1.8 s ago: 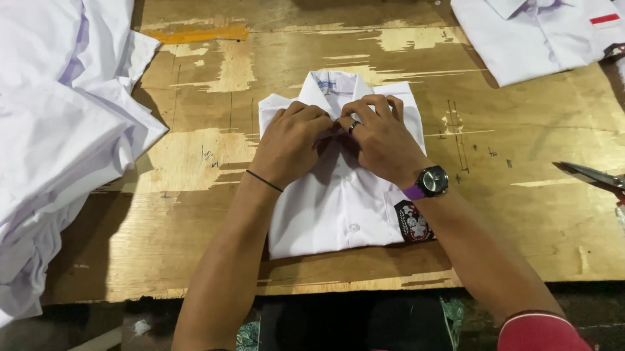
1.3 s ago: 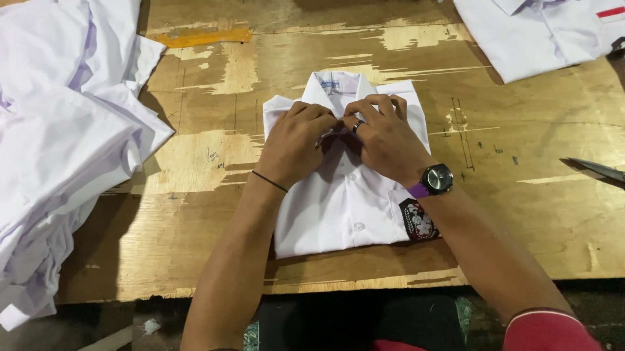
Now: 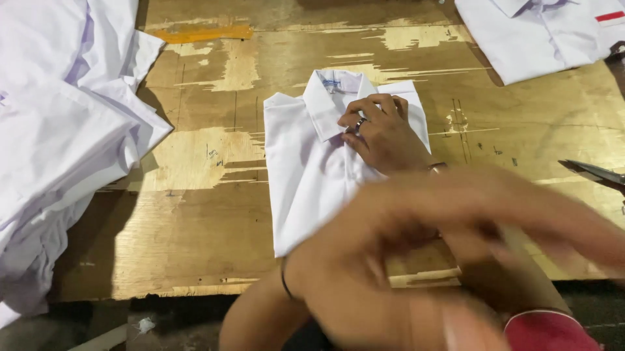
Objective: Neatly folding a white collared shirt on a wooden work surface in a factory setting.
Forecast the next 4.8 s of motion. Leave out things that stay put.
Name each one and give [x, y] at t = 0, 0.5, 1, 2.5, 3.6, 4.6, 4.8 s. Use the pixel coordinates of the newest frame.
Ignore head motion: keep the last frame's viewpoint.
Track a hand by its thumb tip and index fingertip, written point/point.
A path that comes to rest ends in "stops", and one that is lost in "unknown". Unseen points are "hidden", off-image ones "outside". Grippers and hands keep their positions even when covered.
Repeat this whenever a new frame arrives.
folded white collared shirt with badge: [347, 166] [348, 169] [361, 163] [452, 203] [443, 195] [436, 195] [441, 190]
right hand: [346, 136]/[343, 125] [348, 136]/[346, 124] [366, 134]/[370, 113] [534, 198]/[563, 175] [455, 155]/[465, 133] [446, 152]/[453, 152] [447, 157]/[452, 151]

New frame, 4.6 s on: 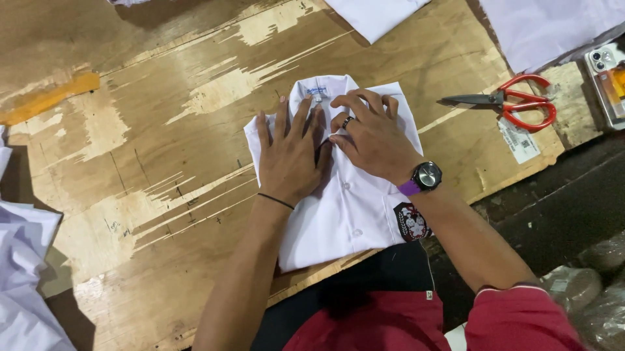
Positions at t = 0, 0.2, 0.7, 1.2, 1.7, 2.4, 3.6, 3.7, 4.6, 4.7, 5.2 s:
folded white collared shirt with badge: [340, 177] [338, 175] [340, 176] [345, 173] [343, 174] [343, 176] [273, 216] [272, 213] [275, 220] [275, 216] [276, 223]
left hand: [330, 146]/[320, 109] [339, 189]/[332, 152] [386, 261]/[371, 206] [264, 115]/[256, 113] [253, 118]/[254, 123] [262, 195]/[259, 194] [264, 243]/[225, 217] [267, 239]/[227, 214] [205, 256]/[164, 236] [201, 243]/[169, 228] [187, 224]/[157, 200]
right hand: [334, 136]/[340, 132] [336, 140]/[339, 132] [337, 139]/[340, 138] [381, 93]/[380, 83] [307, 122]/[310, 107] [417, 127]/[429, 128] [289, 206]/[309, 165] [286, 205]/[307, 164] [330, 184]/[341, 174] [329, 180]/[341, 176] [323, 167]/[337, 150]

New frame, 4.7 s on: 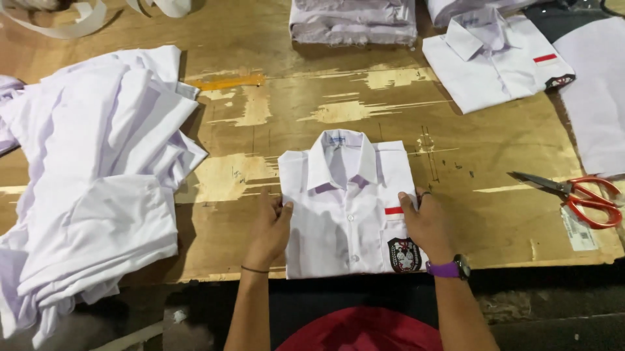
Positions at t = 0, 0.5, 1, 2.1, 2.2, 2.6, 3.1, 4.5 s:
left hand: [292, 204]/[271, 187] [296, 183]/[284, 161] [329, 136]/[339, 136] [353, 226]/[347, 202] [354, 227]/[345, 199] [354, 212]/[343, 183] [358, 210]/[344, 179] [304, 213]/[285, 187]
right hand: [399, 196]/[407, 199] [401, 182]/[413, 176] [363, 140]/[370, 144] [345, 191]/[352, 185] [347, 182]/[353, 183] [349, 185]/[346, 169] [353, 182]/[350, 174] [396, 165]/[411, 156]

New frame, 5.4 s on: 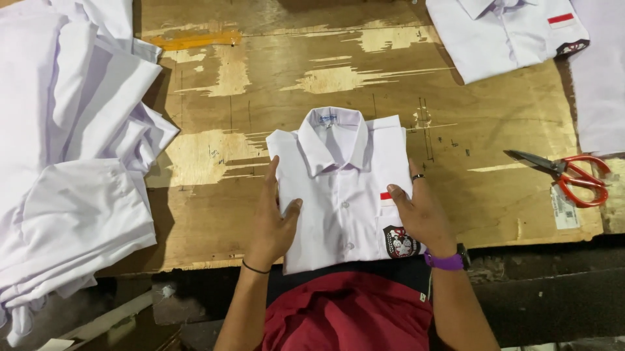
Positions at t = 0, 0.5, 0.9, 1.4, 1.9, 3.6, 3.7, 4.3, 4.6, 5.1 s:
folded white collared shirt with badge: [344, 193] [346, 188] [342, 163] [343, 196] [343, 205] [516, 11] [509, 15] [488, 48] [492, 48] [495, 46]
left hand: [297, 199]/[273, 153] [295, 207]/[273, 165] [275, 174]/[279, 169] [284, 183]/[290, 197] [286, 189]/[291, 204] [460, 19]/[453, 12] [461, 15]/[449, 11] [442, 30]/[434, 37] [446, 28]/outside [488, 17]/outside
right hand: [391, 185]/[411, 161] [393, 189]/[410, 159] [411, 173]/[420, 148] [407, 185]/[414, 164] [409, 179]/[407, 167] unknown

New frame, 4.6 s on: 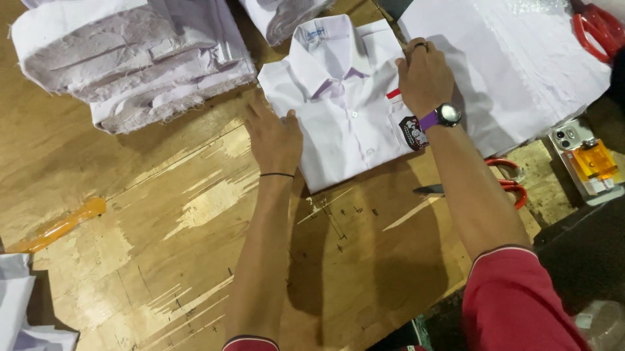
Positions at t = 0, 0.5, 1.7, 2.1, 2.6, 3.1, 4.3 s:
folded white collared shirt with badge: [346, 105] [349, 101] [349, 103] [347, 104] [344, 101] [344, 95] [339, 86]
left hand: [291, 112]/[261, 92] [328, 79]/[314, 51] [324, 94]/[291, 69] [281, 91]/[267, 94] [281, 83]/[281, 94] [284, 87]/[273, 82] [352, 134]/[338, 101]
right hand: [398, 59]/[405, 59] [342, 74]/[343, 45] [336, 73]/[338, 41] [392, 62]/[398, 69] [396, 47]/[402, 45] [394, 44]/[397, 34] [359, 96]/[380, 66]

